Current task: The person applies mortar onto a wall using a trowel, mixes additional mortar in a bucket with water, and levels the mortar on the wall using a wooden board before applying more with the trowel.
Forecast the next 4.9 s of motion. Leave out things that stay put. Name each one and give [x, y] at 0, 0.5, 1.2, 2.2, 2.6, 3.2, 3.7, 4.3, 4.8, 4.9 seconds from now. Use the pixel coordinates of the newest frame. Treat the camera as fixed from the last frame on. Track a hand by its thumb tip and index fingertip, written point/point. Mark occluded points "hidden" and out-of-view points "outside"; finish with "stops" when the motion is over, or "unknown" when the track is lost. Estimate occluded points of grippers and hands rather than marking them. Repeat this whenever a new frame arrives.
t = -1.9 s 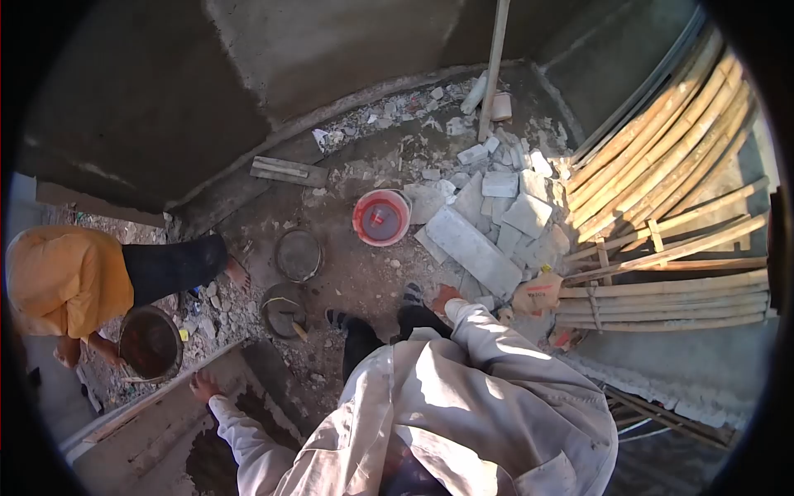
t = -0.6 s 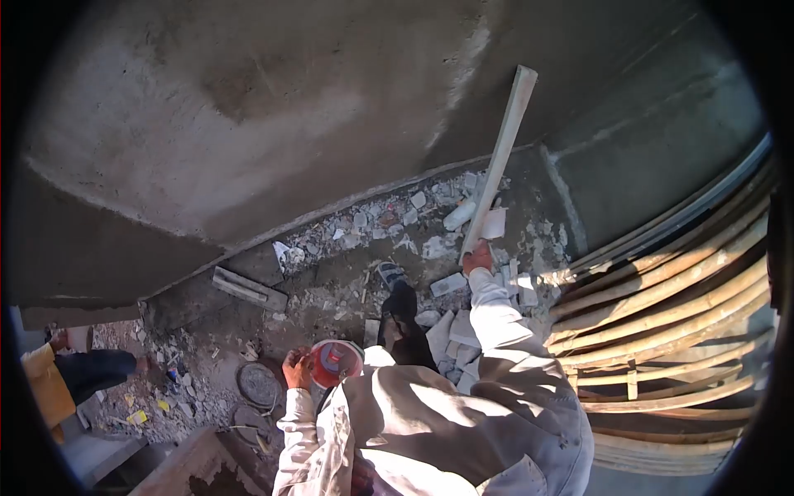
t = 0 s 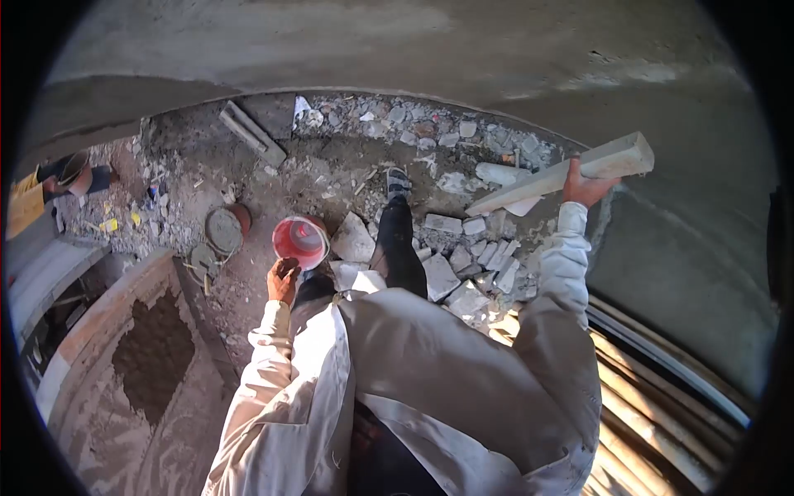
long wooden screed board: [556, 177] [258, 362] [160, 453] [188, 427] [199, 384] [220, 368] [205, 385] [178, 431] stops
clear plastic cup with red label: [301, 238] [301, 238] [301, 238] [301, 238] [301, 238] [302, 231] [249, 280] [166, 444] [173, 458] [174, 456]
left hand: [296, 270]/[296, 263] [245, 329]/[243, 322] [212, 420]/[210, 416] [194, 452]/[191, 445] [190, 452]/[192, 453] [189, 440]/[189, 441] [194, 452]/[191, 446] [170, 441]/[167, 437] stops
right hand: [576, 155]/[617, 163] [194, 428]/[189, 445] [146, 460]/[134, 458] [226, 390]/[222, 383] [273, 299]/[277, 291] [305, 229]/[307, 228] [259, 288]/[258, 283] [168, 445]/[164, 443] [172, 459]/[167, 456] [171, 457]/[166, 454]

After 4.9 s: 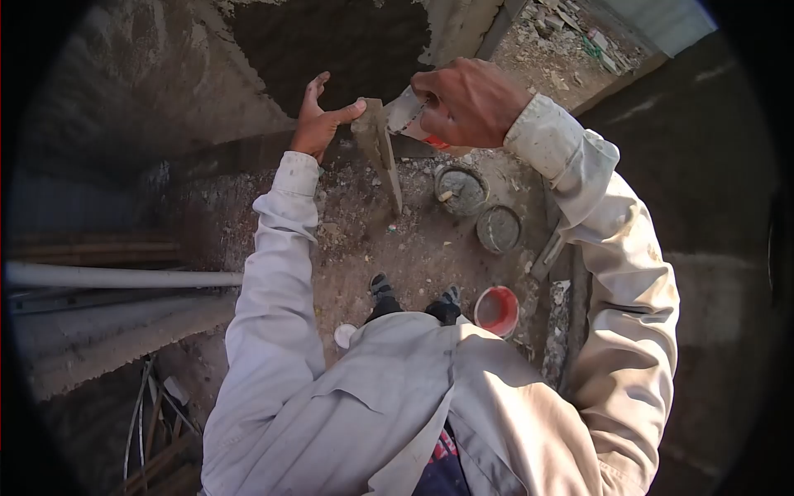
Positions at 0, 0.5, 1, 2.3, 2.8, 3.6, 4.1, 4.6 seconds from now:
long wooden screed board: [381, 151] [387, 151] [403, 170] [300, 158] [224, 66] [321, 87] [324, 129] [339, 121]
clear plastic cup with red label: [413, 117] [420, 116] [478, 207] hidden hidden hidden hidden hidden
left hand: [363, 104]/[328, 76] [363, 106]/[329, 78] [377, 135]/[342, 107] [263, 160]/[262, 152] [234, 175]/[247, 193] [226, 104]/[231, 110] [273, 125]/[275, 128] [272, 122]/[277, 125]
right hand: [434, 114]/[442, 97] [419, 107]/[432, 91] [487, 217]/[491, 205] [287, 172]/[296, 131] outside [402, 71]/[396, 74] [389, 126]/[392, 133] [386, 120]/[384, 120]

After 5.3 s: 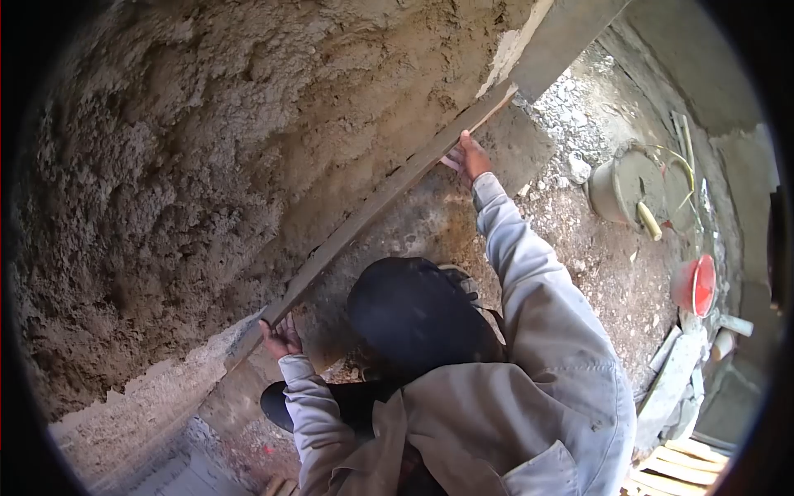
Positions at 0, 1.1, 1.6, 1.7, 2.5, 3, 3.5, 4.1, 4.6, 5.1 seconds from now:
long wooden screed board: [366, 213] [367, 209] [364, 212] [360, 215] [360, 218] [379, 195] [388, 183] [395, 173] [391, 170] [354, 205]
left hand: [257, 320]/[265, 311] [242, 338]/[250, 327] [243, 338]/[252, 327] [239, 342]/[249, 331] [244, 338]/[252, 326] [256, 324]/[264, 311] [256, 325]/[262, 311] [253, 327]/[261, 314] [247, 331]/[256, 318] [233, 349]/[242, 335]
right hand: [465, 130]/[453, 133] [446, 143]/[436, 147] [452, 140]/[441, 144] [442, 149]/[432, 152] [450, 141]/[440, 143] [479, 108]/[467, 114] [484, 97]/[472, 102] [492, 85]/[479, 93] [491, 79]/[479, 86] [444, 114]/[434, 118]

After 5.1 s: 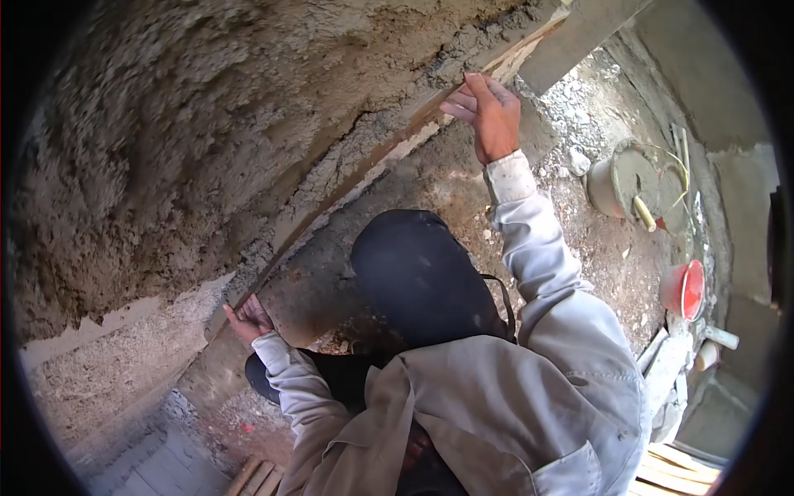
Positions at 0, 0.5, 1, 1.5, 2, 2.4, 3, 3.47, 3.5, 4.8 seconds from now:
long wooden screed board: [372, 155] [362, 256] [336, 251] [355, 183] [396, 127] [420, 99] [423, 90] [425, 83] [420, 86] [304, 176]
left hand: [222, 307]/[233, 294] [264, 313]/[269, 309] [241, 310]/[244, 308] [222, 311]/[233, 297] [218, 305]/[234, 285] [220, 300]/[238, 282] [224, 300]/[237, 283] [228, 294]/[242, 276] [227, 296]/[241, 278] [213, 308]/[227, 281]
right hand: [473, 73]/[461, 79] [457, 180]/[467, 193] [442, 165]/[436, 175] [441, 126]/[435, 131] [489, 62]/[487, 69] [508, 36]/[505, 45] [502, 33]/[499, 40] [505, 17]/[505, 27] [498, 22]/[499, 30] outside

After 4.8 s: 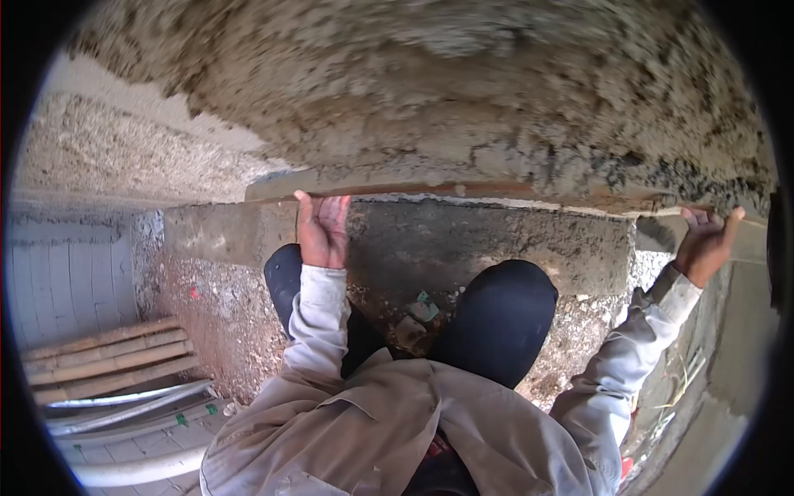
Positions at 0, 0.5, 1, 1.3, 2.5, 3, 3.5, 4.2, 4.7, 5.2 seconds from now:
long wooden screed board: [502, 184] [404, 173] [406, 167] [388, 171] [470, 225] [573, 176] [667, 179] [708, 172] [620, 163] [700, 147]
left hand: [293, 194]/[323, 183] [234, 194]/[258, 184] [224, 189]/[248, 178] [192, 188]/[216, 177] [260, 210]/[269, 194] [214, 200]/[247, 189] [226, 188]/[273, 177] [257, 181]/[303, 164] [242, 198]/[272, 187] [272, 182]/[306, 161]
right hand: [736, 212]/[722, 195] [708, 204]/[694, 194] [737, 207]/[723, 207] [712, 198]/[695, 197] [576, 238]/[566, 234] [670, 209]/[653, 194] [762, 220]/[740, 200] unknown

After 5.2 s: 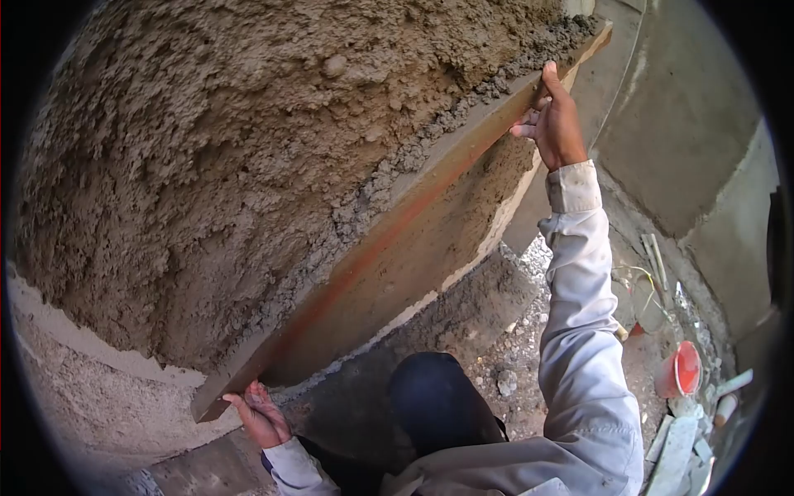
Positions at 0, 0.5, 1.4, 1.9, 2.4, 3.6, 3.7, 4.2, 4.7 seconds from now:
long wooden screed board: [397, 211] [324, 324] [271, 335] [268, 327] [269, 319] [365, 389] [362, 382] [370, 347] [371, 273]
left hand: [225, 398]/[238, 377] [204, 423]/[216, 412] [170, 425]/[177, 411] [176, 418]/[181, 401] [168, 409]/[171, 392] [270, 437]/[269, 457] [262, 429]/[252, 433] [200, 435]/[206, 424] [166, 433]/[181, 418]
right hand: [549, 64]/[516, 82] [474, 196]/[451, 207] [486, 157]/[465, 170] [516, 112]/[496, 126] [534, 94]/[514, 100] [452, 342]/[460, 349] [449, 329]/[444, 344] [464, 285]/[449, 283] [457, 220]/[436, 220]

